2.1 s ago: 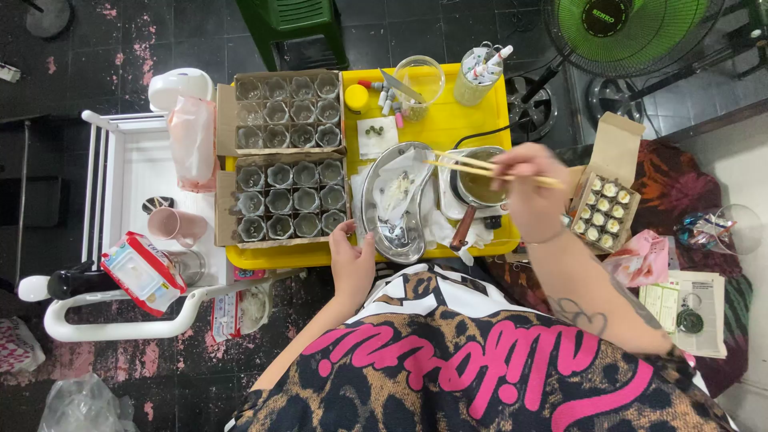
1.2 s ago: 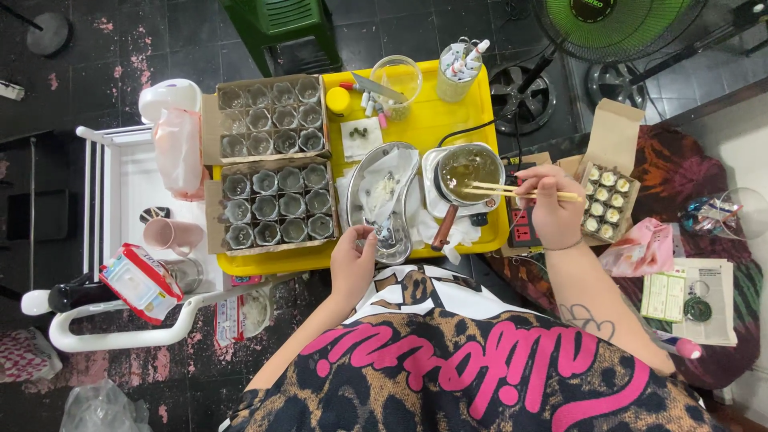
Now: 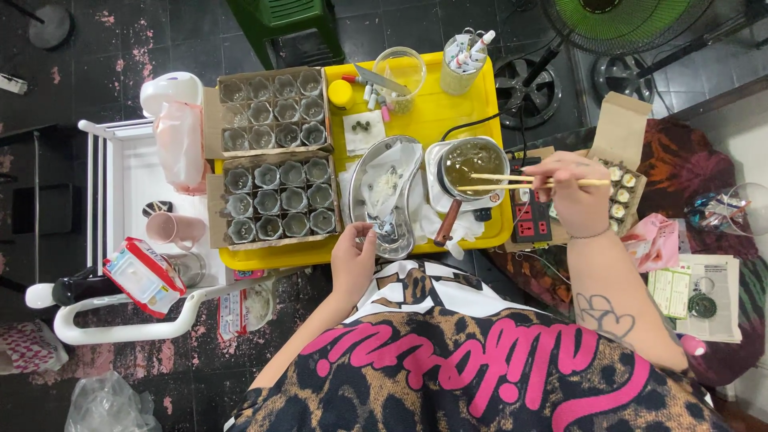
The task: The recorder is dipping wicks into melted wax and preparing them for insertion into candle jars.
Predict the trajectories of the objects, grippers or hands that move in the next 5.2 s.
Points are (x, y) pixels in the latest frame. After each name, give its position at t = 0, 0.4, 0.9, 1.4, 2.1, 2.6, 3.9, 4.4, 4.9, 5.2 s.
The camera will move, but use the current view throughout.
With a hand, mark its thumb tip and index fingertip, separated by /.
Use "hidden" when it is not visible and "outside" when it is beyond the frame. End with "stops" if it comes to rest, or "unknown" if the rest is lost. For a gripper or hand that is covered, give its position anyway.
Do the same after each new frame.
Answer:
pair of wooden chopsticks: (535, 181) (533, 178) (541, 172) (539, 187) (522, 172) (557, 172) (432, 162) (536, 157) (542, 178) (538, 179)
right hand: (557, 170)/(531, 172) (577, 148)/(557, 147) (614, 149)/(594, 145) (547, 181)/(530, 177) (550, 147)/(540, 140) (630, 146)/(616, 143) (439, 138)/(427, 140) (576, 146)/(551, 133) (542, 175)/(533, 177) (557, 169)/(534, 167)

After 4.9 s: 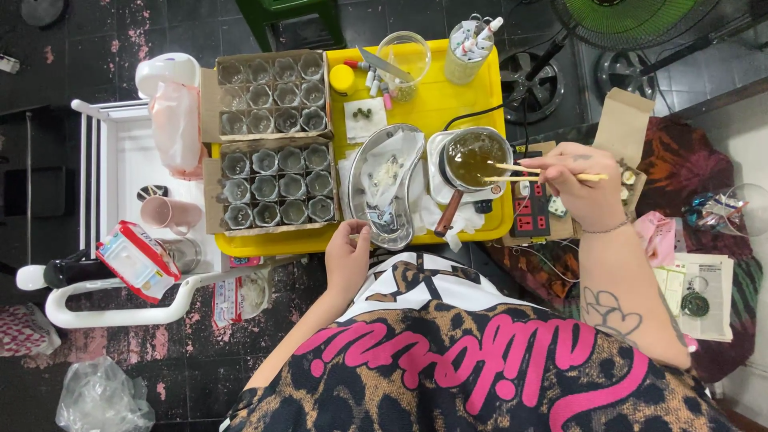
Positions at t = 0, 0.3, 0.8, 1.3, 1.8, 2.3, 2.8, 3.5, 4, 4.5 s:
pair of wooden chopsticks: (545, 174) (540, 175) (534, 180) (523, 182) (553, 174) (579, 171) (576, 166) (536, 160) (437, 155) (567, 161)
right hand: (545, 170)/(535, 173) (560, 165)/(536, 163) (566, 170)/(538, 164) (541, 174)/(534, 161) (628, 158)/(615, 150) (668, 157)/(658, 148) (661, 152)/(650, 144) (620, 126)/(602, 122) (446, 129)/(438, 120) (614, 161)/(582, 149)

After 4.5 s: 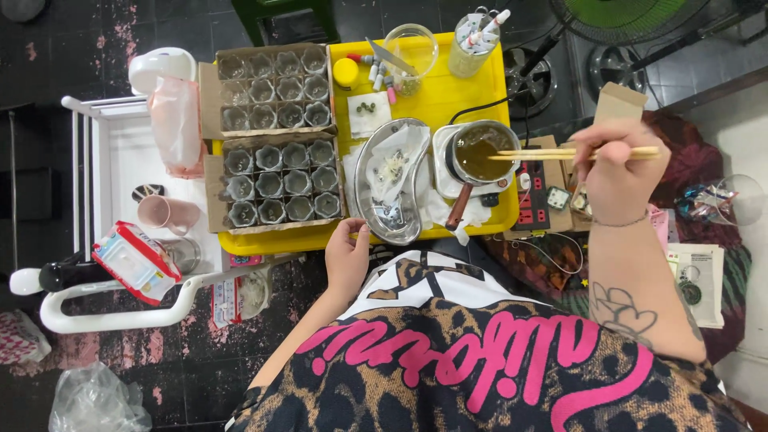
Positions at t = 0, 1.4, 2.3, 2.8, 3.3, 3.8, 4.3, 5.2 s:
pair of wooden chopsticks: (572, 154) (555, 167) (577, 160) (468, 143) (439, 150) (492, 140) (547, 175) (547, 164)
right hand: (623, 153)/(587, 142) (626, 146)/(611, 141) (665, 139)/(649, 133) (491, 102)/(478, 94) (435, 137)/(424, 130) (532, 140)/(497, 138) (582, 174)/(552, 177) (601, 137)/(591, 129)

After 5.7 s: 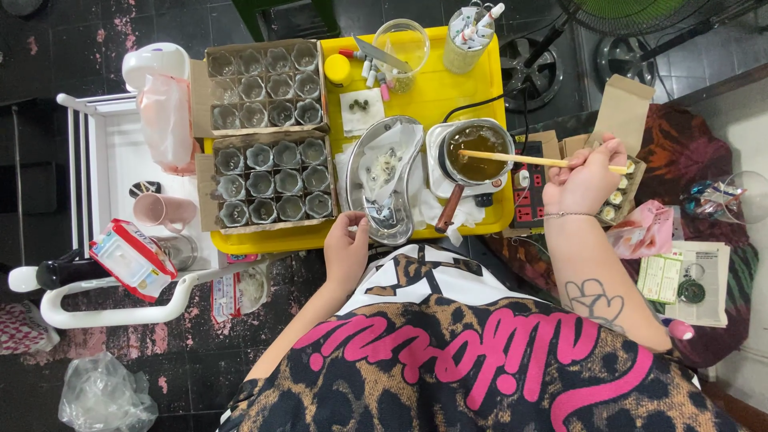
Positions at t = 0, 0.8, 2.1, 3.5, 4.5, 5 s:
pair of wooden chopsticks: (541, 161) (556, 155) (540, 163) (520, 198) (543, 174) (541, 170)
right hand: (616, 141)/(605, 135) (640, 137)/(630, 128) (603, 162)/(566, 154) (539, 217)/(538, 211) (609, 175)/(609, 163) (607, 169)/(605, 156)

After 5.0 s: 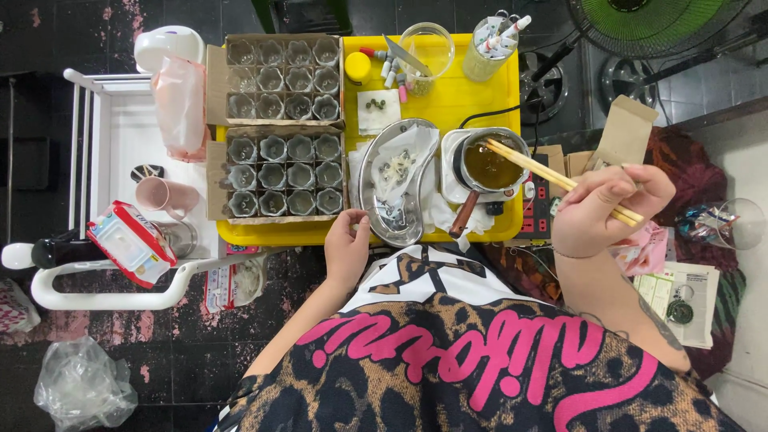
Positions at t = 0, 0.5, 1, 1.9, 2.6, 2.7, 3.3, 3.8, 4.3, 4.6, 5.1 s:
pair of wooden chopsticks: (560, 180) (432, 163) (575, 168) (546, 174) (580, 169) (572, 171) (573, 169) (470, 149) (570, 161) (570, 177) (557, 185)
right hand: (629, 183)/(625, 171) (425, 157)/(415, 142) (662, 183)/(613, 166) (611, 156)/(601, 148) (683, 163)/(666, 151) (672, 162)/(656, 151) (673, 158)/(657, 150) (519, 119)/(506, 112) (652, 166)/(624, 148) (655, 181)/(599, 172) (571, 178)/(544, 183)

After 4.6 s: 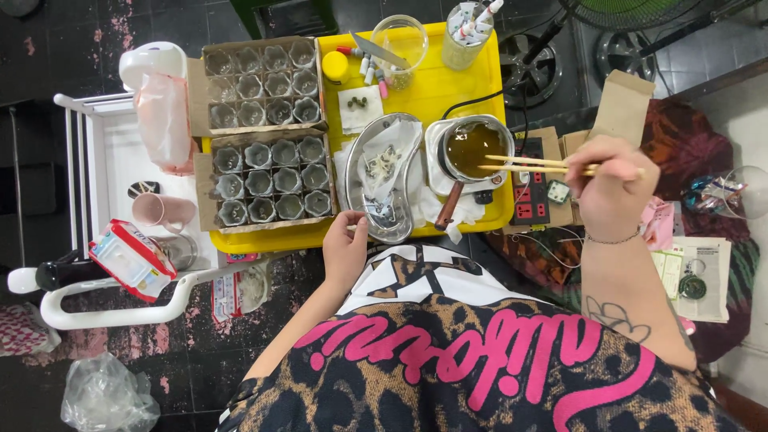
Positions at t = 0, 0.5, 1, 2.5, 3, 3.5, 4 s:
pair of wooden chopsticks: (556, 166) (545, 174) (535, 172) (529, 168) (553, 165) (566, 162) (543, 167)
right hand: (639, 164)/(585, 158) (557, 166)/(532, 173) (573, 157)/(552, 149) (566, 145)/(557, 136) (634, 148)/(623, 142) (658, 150)/(644, 143) (576, 157)/(563, 140)

